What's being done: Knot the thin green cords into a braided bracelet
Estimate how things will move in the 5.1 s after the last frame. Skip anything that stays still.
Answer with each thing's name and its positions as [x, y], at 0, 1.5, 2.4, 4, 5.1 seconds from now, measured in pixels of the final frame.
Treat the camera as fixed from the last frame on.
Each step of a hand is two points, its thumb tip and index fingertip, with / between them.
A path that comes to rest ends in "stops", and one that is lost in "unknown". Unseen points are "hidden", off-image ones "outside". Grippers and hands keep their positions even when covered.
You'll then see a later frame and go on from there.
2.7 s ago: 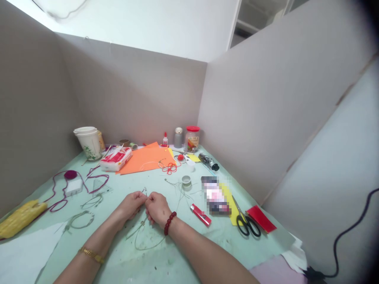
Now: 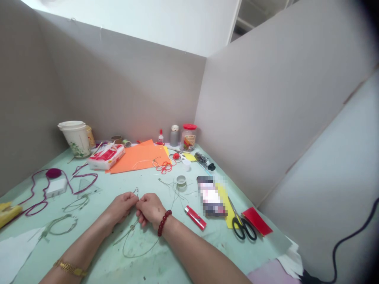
right hand: [138, 206]/[138, 207] [138, 206]/[138, 206] [141, 201]/[141, 200] [138, 204]/[138, 204] [137, 206]/[138, 206]

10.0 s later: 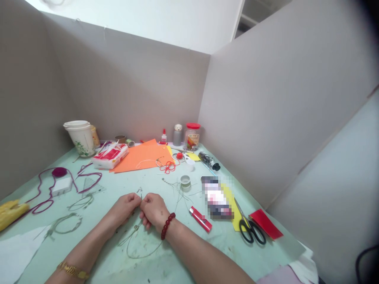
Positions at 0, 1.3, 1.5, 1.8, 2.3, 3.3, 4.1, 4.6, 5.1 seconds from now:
right hand: [141, 208]/[142, 207] [141, 207]/[141, 207] [142, 207]/[141, 207] [142, 207]/[141, 207] [142, 207]/[141, 207] [143, 208]/[142, 207] [148, 220]/[149, 222] [145, 260]/[146, 268] [155, 255]/[151, 267]

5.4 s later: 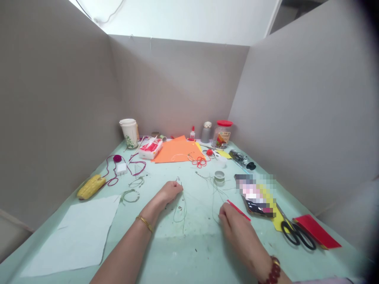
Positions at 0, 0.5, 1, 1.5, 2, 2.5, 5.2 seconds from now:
right hand: [223, 215]/[225, 223] [224, 216]/[223, 221] [187, 193]/[185, 196] [190, 191]/[188, 196] [187, 195]/[186, 199] [186, 195]/[185, 199] [189, 199]/[186, 204]

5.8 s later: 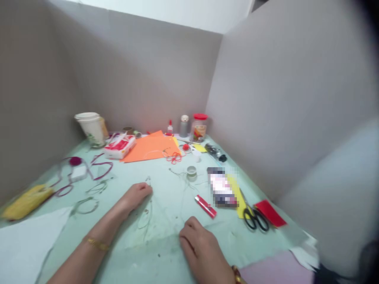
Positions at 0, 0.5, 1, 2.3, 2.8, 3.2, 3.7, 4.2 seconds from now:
long thin green cord: [172, 227] [183, 241] [184, 242] [177, 234] [179, 239] stops
black-handled scissors: [251, 213] [253, 215] hidden [193, 215] [205, 237] [231, 233] [260, 229] [258, 228]
right hand: [187, 237]/[181, 244] [255, 219]/[257, 215] unknown

